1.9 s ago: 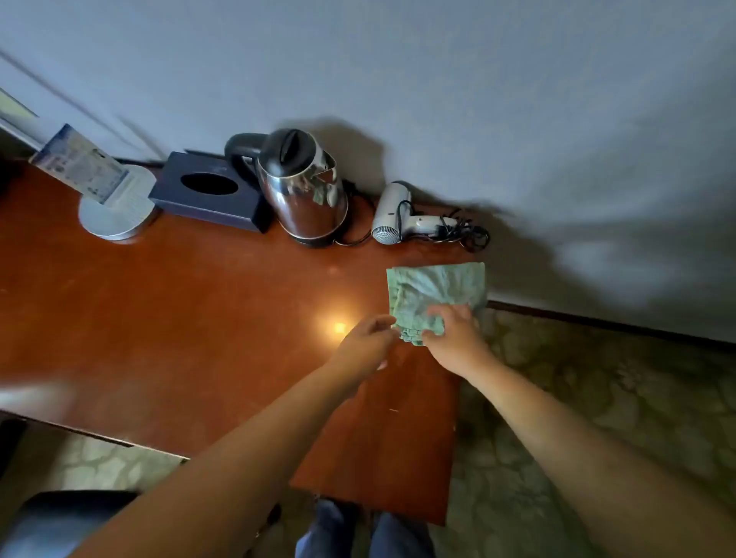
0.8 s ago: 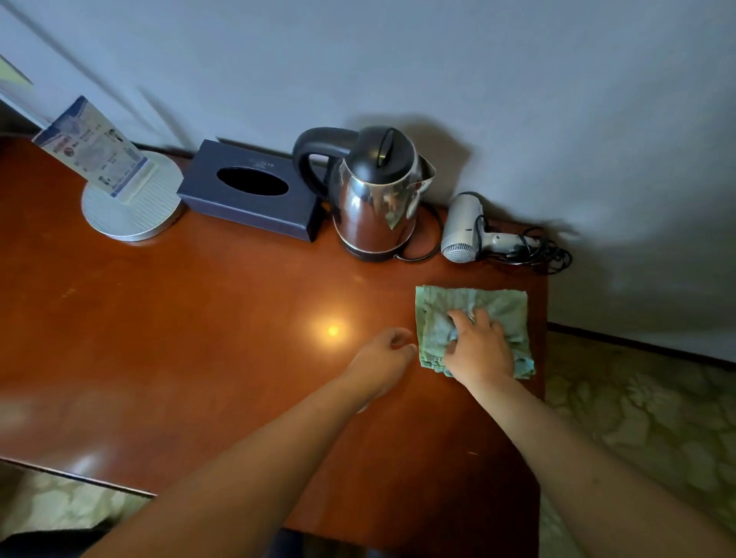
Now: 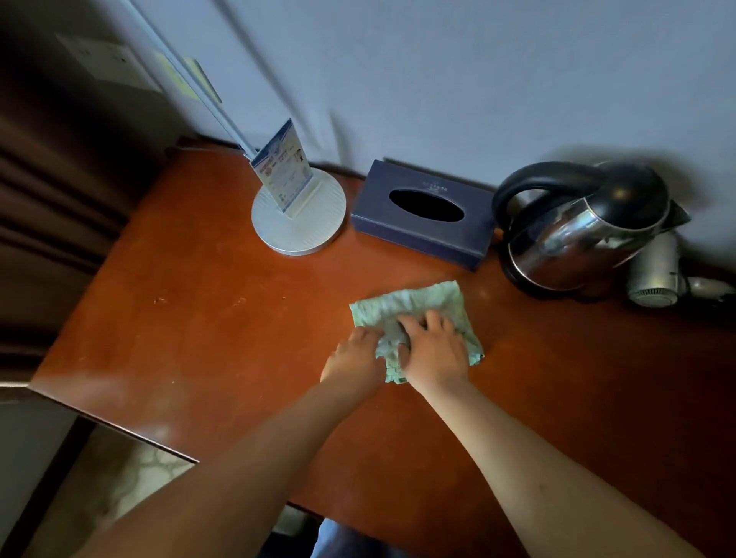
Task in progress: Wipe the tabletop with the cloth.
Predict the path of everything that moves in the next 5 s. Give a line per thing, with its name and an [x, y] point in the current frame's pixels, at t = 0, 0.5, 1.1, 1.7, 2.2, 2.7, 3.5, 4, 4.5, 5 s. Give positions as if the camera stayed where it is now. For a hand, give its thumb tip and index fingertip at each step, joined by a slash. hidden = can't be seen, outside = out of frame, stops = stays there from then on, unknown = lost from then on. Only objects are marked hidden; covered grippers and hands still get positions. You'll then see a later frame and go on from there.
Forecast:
light green cloth: [416, 329] [423, 347] [279, 298] [209, 223] [204, 194] [205, 246] [190, 162] [209, 193] [223, 176] [220, 171]
left hand: [377, 358]/[381, 329] [386, 382]/[385, 352] [252, 320]/[246, 284] [186, 231]/[181, 207] [186, 203]/[183, 184] [189, 261]/[176, 235] [175, 176]/[166, 159] [191, 204]/[186, 183] [197, 181]/[202, 156] [194, 178]/[200, 155]
right hand: [401, 340]/[403, 315] [405, 370]/[397, 337] [257, 313]/[252, 280] [194, 244]/[204, 219] [191, 209]/[193, 181] [199, 271]/[206, 252] [180, 177]/[177, 155] [196, 210]/[200, 183] [199, 188]/[217, 165] [198, 186]/[211, 160]

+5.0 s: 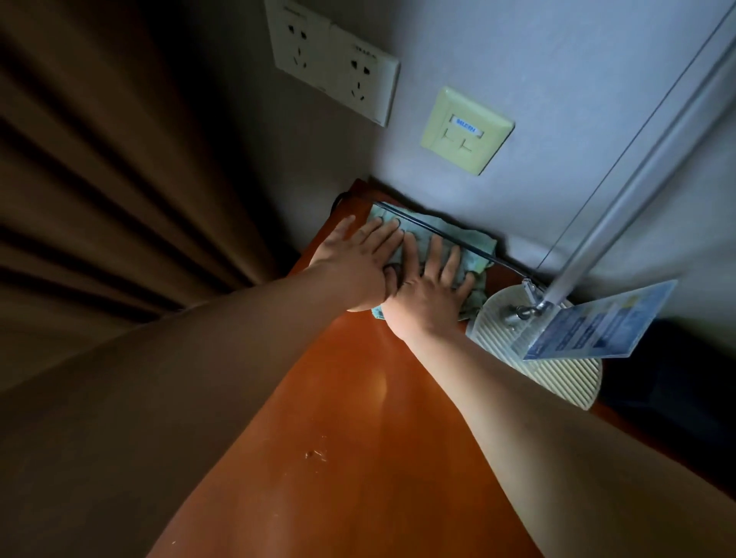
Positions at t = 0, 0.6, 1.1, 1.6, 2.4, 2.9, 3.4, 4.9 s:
light green cloth: [429, 259] [356, 303] [421, 407] [426, 410] [612, 517] [615, 513] [578, 476] [527, 383]
silver desk lamp with sign on its round base: [535, 347] [535, 347] [535, 347] [535, 347] [529, 348] [522, 343] [445, 305] [387, 261]
left hand: [396, 262]/[399, 223] [329, 333]/[313, 286] [400, 434]/[386, 378] [406, 427]/[397, 381] [614, 255]/[585, 279] [580, 233]/[546, 267] [474, 173]/[435, 222] [441, 354]/[433, 331]
right hand: [389, 270]/[411, 234] [337, 336]/[333, 299] [418, 446]/[409, 406] [427, 433]/[417, 389] [597, 494]/[583, 465] [602, 493]/[590, 473] [562, 454]/[555, 440] [529, 387]/[523, 357]

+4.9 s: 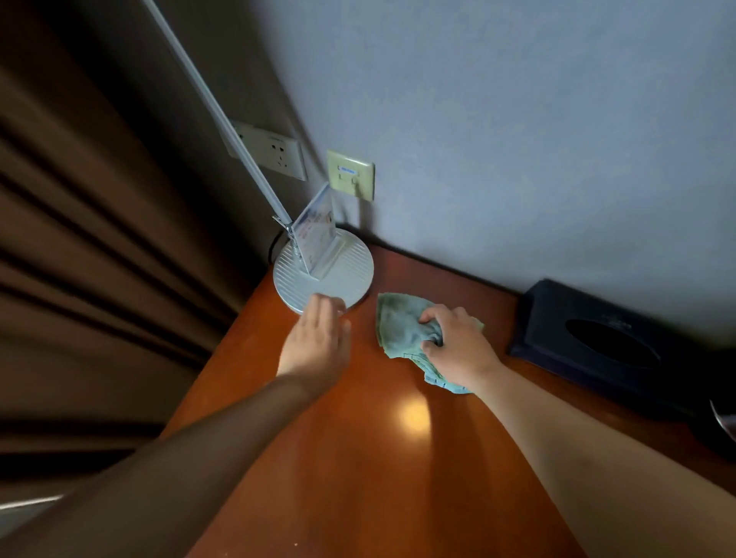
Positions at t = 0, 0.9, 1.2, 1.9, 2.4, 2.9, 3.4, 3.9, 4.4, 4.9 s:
light green cloth: [425, 339] [424, 281] [424, 275] [456, 357] [450, 300] [442, 315] [488, 381] [581, 434] [616, 455] [609, 451]
dark blue tissue box: [609, 347] [609, 347] [609, 347] [609, 347] [609, 347] [609, 347] [609, 347] [609, 347] [604, 352] [574, 340]
left hand: [346, 320]/[341, 306] [405, 293]/[396, 263] [406, 286]/[398, 255] [440, 380]/[427, 339] [431, 315]/[426, 279] [427, 336]/[416, 300] [484, 410]/[463, 375] [581, 469]/[565, 414] [604, 390]/[615, 362] [574, 367]/[583, 353]
right hand: [427, 341]/[420, 321] [409, 295]/[408, 266] [409, 286]/[409, 259] [442, 381]/[442, 342] [433, 315]/[438, 280] [428, 338]/[428, 301] [481, 412]/[472, 368] [579, 467]/[579, 415] [601, 477]/[598, 427] [590, 468]/[594, 428]

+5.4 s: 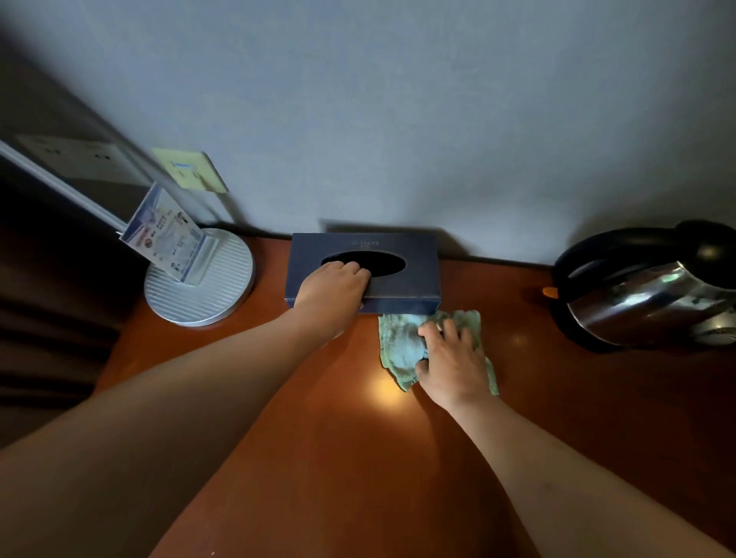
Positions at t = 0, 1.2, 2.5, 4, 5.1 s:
light green cloth: [436, 351] [409, 300] [379, 346] [464, 294] [562, 371]
dark blue tissue box: [363, 272] [326, 255] [310, 263] [308, 273] [308, 273]
left hand: [363, 297]/[365, 276] [320, 283]/[324, 255] [307, 292]/[310, 264] [453, 307]/[444, 271] [554, 400]/[544, 351]
right hand: [420, 360]/[422, 331] [399, 315]/[392, 276] [390, 375]/[364, 348] [446, 313]/[452, 275] [558, 398]/[548, 356]

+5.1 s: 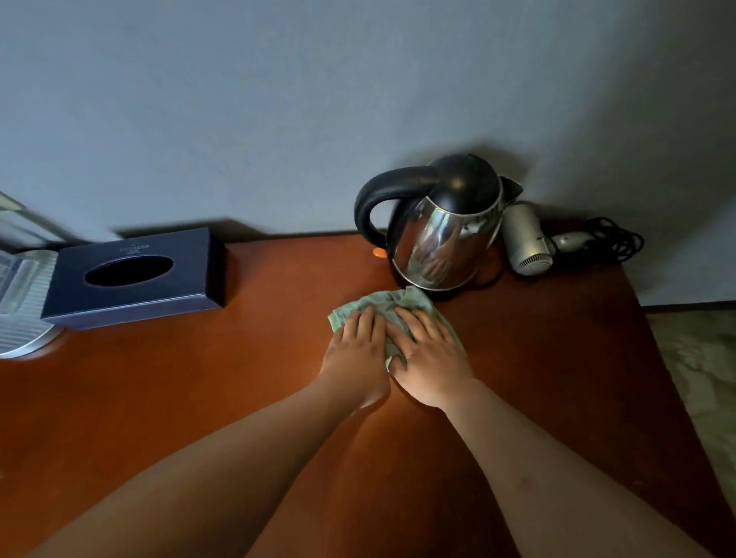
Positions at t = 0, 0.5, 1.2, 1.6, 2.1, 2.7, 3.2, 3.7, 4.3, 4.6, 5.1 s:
light green cloth: [394, 327] [455, 351] [448, 346] [417, 327] [333, 324] [275, 332] [335, 336] [392, 319] [390, 268] [390, 260] [425, 299]
steel electric kettle: [445, 228] [445, 228] [446, 228] [425, 230] [328, 231] [266, 236] [254, 239] stops
left hand: [387, 356]/[380, 310] [401, 292]/[379, 269] [386, 231]/[391, 221] [356, 233]/[366, 220] [254, 235]/[260, 223] [185, 248]/[185, 236] [280, 324]/[287, 325] [364, 341]/[361, 303] [374, 291]/[356, 258] [373, 280]/[355, 246] [410, 320]/[395, 284]
right hand: [390, 353]/[384, 315] [445, 372]/[437, 334] [439, 353]/[439, 330] [421, 326]/[422, 302] [335, 322]/[332, 298] [280, 329]/[275, 308] [336, 337]/[332, 313] [380, 337]/[375, 300] [375, 289]/[371, 252] [376, 276]/[369, 242] [410, 320]/[408, 282]

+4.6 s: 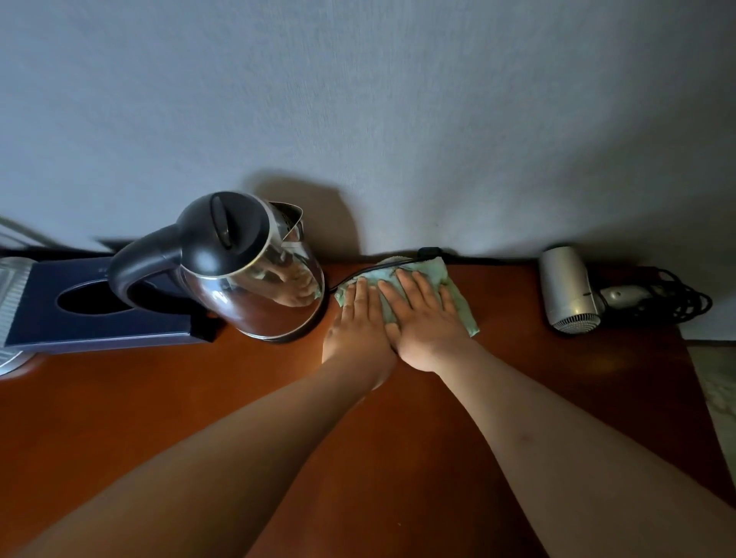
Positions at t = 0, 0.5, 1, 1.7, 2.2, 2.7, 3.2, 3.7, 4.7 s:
light green cloth: [407, 301] [444, 354] [482, 365] [493, 301] [505, 367] [624, 412] [639, 385] [651, 389] [660, 367]
left hand: [386, 324]/[368, 281] [426, 379]/[411, 331] [467, 387]/[448, 333] [468, 320]/[462, 274] [474, 386]/[473, 339] [599, 421]/[594, 372] [613, 393]/[601, 351] [629, 398]/[619, 353] [605, 301]/[604, 286]
right hand: [389, 319]/[384, 276] [426, 378]/[426, 330] [463, 394]/[460, 336] [465, 323]/[477, 276] [483, 395]/[487, 341] [605, 434]/[611, 379] [606, 401]/[622, 352] [629, 411]/[629, 357] [637, 374]/[604, 325]

